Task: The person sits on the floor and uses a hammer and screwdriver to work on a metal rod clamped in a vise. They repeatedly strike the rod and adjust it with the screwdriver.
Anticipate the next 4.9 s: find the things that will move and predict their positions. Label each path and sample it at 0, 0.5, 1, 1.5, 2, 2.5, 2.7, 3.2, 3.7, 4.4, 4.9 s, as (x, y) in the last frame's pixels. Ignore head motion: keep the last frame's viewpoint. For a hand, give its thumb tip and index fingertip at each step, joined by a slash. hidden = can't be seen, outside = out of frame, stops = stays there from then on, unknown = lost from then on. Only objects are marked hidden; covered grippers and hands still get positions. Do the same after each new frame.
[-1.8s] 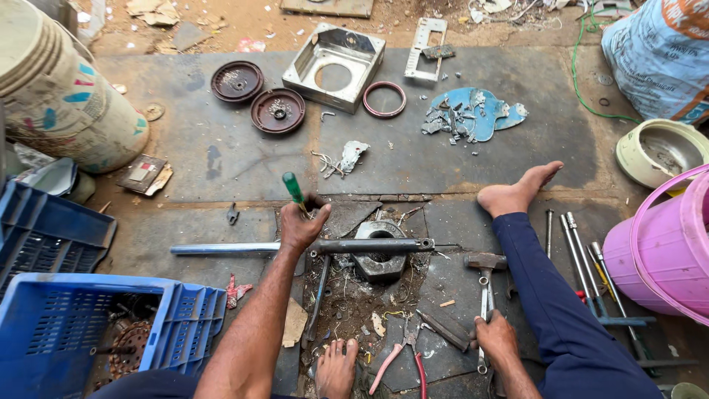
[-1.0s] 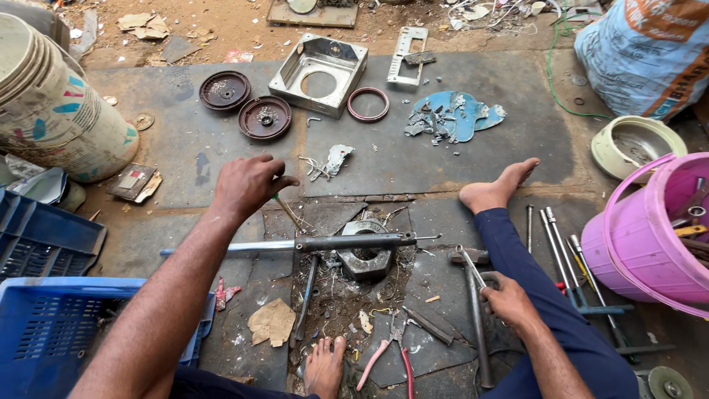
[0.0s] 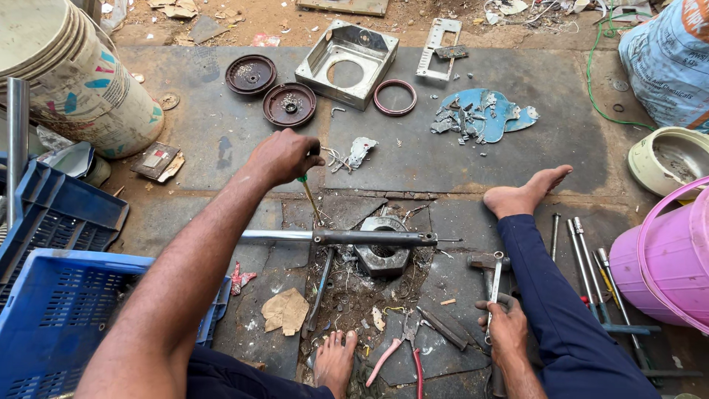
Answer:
green-handled screwdriver: (306, 186) (311, 185) (310, 190) (309, 193) (308, 194) (302, 192) (300, 191) (294, 189) (290, 184) (286, 183) (293, 183)
silver combination wrench: (494, 294) (502, 262) (487, 230) (472, 228) (471, 215) (468, 219) (476, 224) (475, 228) (481, 220) (484, 222) (479, 228)
left hand: (324, 164)/(312, 159) (324, 169)/(319, 160) (322, 168)/(319, 160) (323, 171)/(317, 161) (322, 171)/(315, 161) (315, 152)/(320, 150) (320, 159)/(321, 156) (306, 164)/(298, 154) (302, 154)/(298, 146) (296, 108)/(288, 126) (297, 110)/(289, 126)
right hand: (491, 304)/(493, 298) (515, 279)/(513, 264) (502, 224)/(504, 228) (481, 207)/(488, 212) (472, 191)/(480, 196) (472, 199)/(476, 198) (483, 205)/(488, 206) (479, 211)/(485, 211) (502, 218)/(498, 213) (488, 212)/(484, 219) (485, 220)/(485, 229)

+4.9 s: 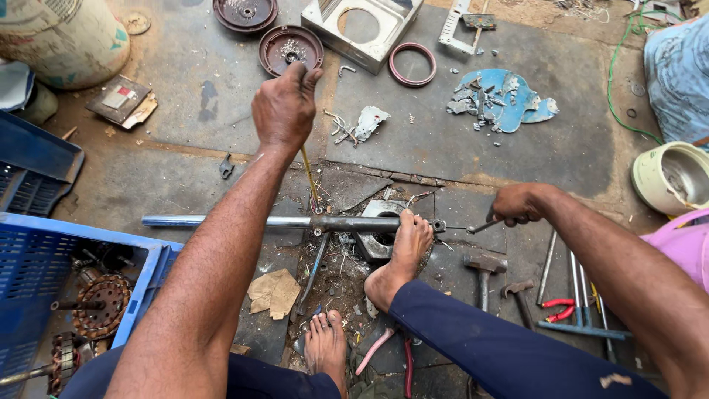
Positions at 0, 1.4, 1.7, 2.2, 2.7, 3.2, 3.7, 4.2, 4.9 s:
green-handled screwdriver: (305, 157) (307, 130) (308, 129) (313, 125) (317, 121) (313, 142) (315, 145) (311, 166) (320, 160)
silver combination wrench: (489, 224) (485, 221) (487, 223) (494, 233) (481, 232) (475, 224) (471, 226) (467, 227) (461, 194)
allen key: (458, 228) (458, 228) (458, 228) (460, 239) (456, 236) (459, 225) (451, 225) (447, 217) hidden
left hand: (321, 68)/(306, 87) (324, 58)/(312, 67) (324, 59)/(314, 63) unknown
right hand: (497, 216)/(495, 225) (490, 218)/(497, 222) (494, 218)/(498, 223) (501, 237)/(495, 240) (490, 226)/(498, 232) (489, 220)/(492, 221) (478, 238)/(477, 232) (478, 242)/(478, 242) (457, 206)/(457, 203)

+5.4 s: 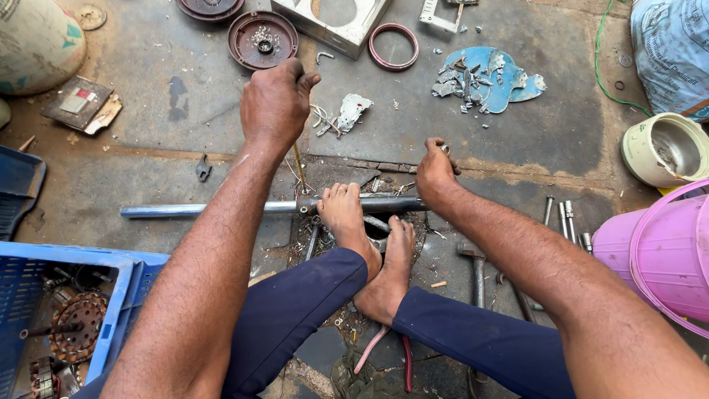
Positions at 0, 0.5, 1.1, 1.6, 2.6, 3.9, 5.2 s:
green-handled screwdriver: (297, 155) (286, 159) (295, 165) (302, 170) (307, 149) (300, 154) (303, 158)
silver combination wrench: (443, 150) (410, 174) (375, 200) (364, 204) (379, 214) (489, 194) (480, 181)
chrome and black fork rod: (296, 206) (296, 206) (298, 207) (292, 209) (300, 222) stops
allen key: hidden (447, 206) (447, 206) (447, 206) (447, 206) (458, 213) (460, 214)
left hand: (320, 75)/(300, 85) (317, 73)/(299, 82) (309, 83)/(294, 92) (313, 97)/(298, 98) (305, 48)/(302, 78) (293, 44)/(301, 77) (298, 48)/(304, 82)
right hand: (452, 189)/(451, 178) (462, 193)/(471, 186) (384, 220)/(384, 198) (386, 218)/(377, 199) (395, 227)/(386, 208) (505, 185)/(513, 190) (484, 158)/(491, 155)

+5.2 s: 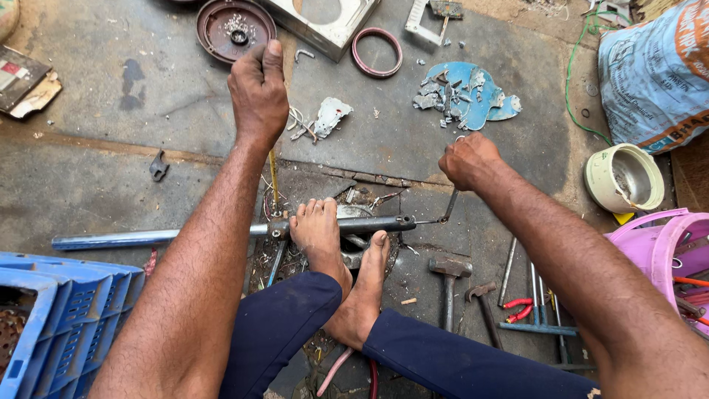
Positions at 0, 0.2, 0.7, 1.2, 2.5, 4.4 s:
green-handled screwdriver: (273, 164) (272, 163) (273, 159) (260, 155) (276, 128) hidden
silver combination wrench: (454, 193) (456, 192) (458, 183) (457, 199) (462, 209) (456, 181)
allen key: (431, 222) (429, 222) (432, 222) (427, 227) (440, 227) (425, 200)
left hand: (273, 42)/(278, 81) (273, 42)/(280, 76) (267, 39)/(273, 76) (251, 29)/(259, 58) (280, 9)/(272, 38) unknown
right hand: (459, 171)/(466, 168) (464, 171)/(459, 168) (454, 152)/(456, 150) (478, 154)/(467, 165) (482, 160)/(477, 181) (484, 138)/(485, 161)

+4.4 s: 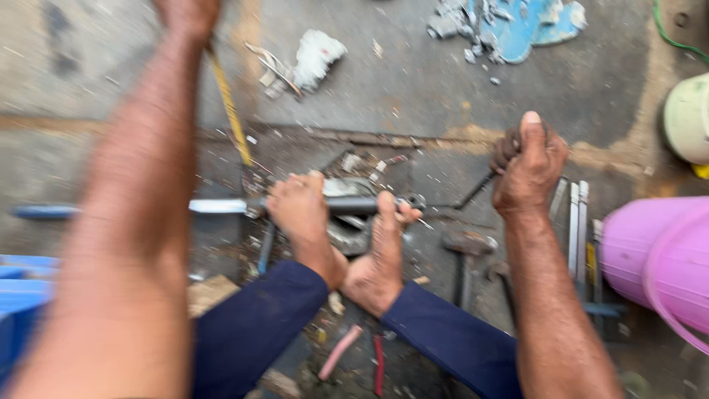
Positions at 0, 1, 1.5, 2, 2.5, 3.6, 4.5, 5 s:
green-handled screwdriver: hidden (239, 105) (238, 102) (234, 102) (227, 100) (230, 97) (221, 99) (228, 91)
silver combination wrench: (485, 181) (474, 176) (469, 174) (471, 175) (468, 177) (470, 192) (471, 198) (473, 210)
allen key: (441, 206) (445, 210) (446, 212) (445, 213) (440, 213) (440, 219) (439, 216) (437, 222)
right hand: (533, 125)/(530, 156) (429, 144)/(429, 187) (494, 104)/(476, 138) (485, 98)/(475, 129) (492, 91)/(481, 125) (505, 117)/(498, 150) (512, 145)/(503, 175) (515, 168)/(500, 194)

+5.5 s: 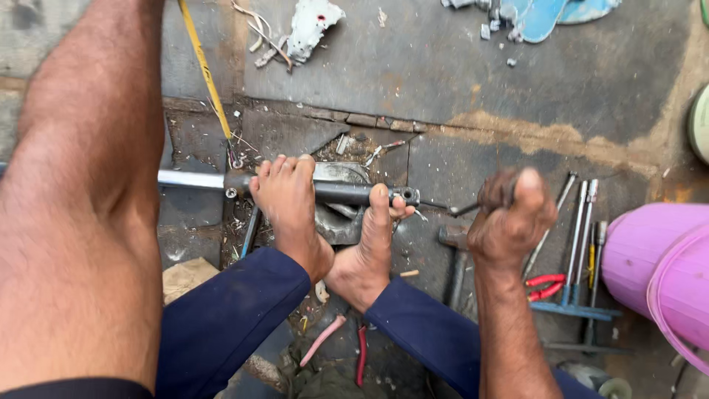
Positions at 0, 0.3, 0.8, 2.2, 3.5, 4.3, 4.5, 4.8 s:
green-handled screwdriver: (197, 47) (129, 10) (202, 78) (287, 123) (242, 150) (272, 73) (272, 73) (269, 100)
silver combination wrench: (473, 206) (499, 182) (465, 245) (494, 308) (454, 300) (447, 278) stops
chrome and black fork rod: (224, 182) (224, 182) (224, 182) (224, 182) (249, 196) (263, 148) (262, 142) (260, 166)
allen key: (435, 205) (462, 175) (462, 175) (462, 175) (462, 175) (462, 175) (462, 175) (538, 206)
left hand: (322, 192)/(308, 165) (269, 118)/(262, 106) outside (108, 25)/outside (303, 149)/(276, 121) (312, 152)/(314, 139) (310, 159)/(313, 140) (297, 197)/(296, 164)
right hand: (527, 175)/(508, 203) (534, 183)/(516, 211) (487, 173)/(491, 179) (554, 265)/(573, 242) (494, 302)/(493, 287) (429, 229)/(435, 221) (448, 213)/(458, 201) (600, 201)/(580, 167)

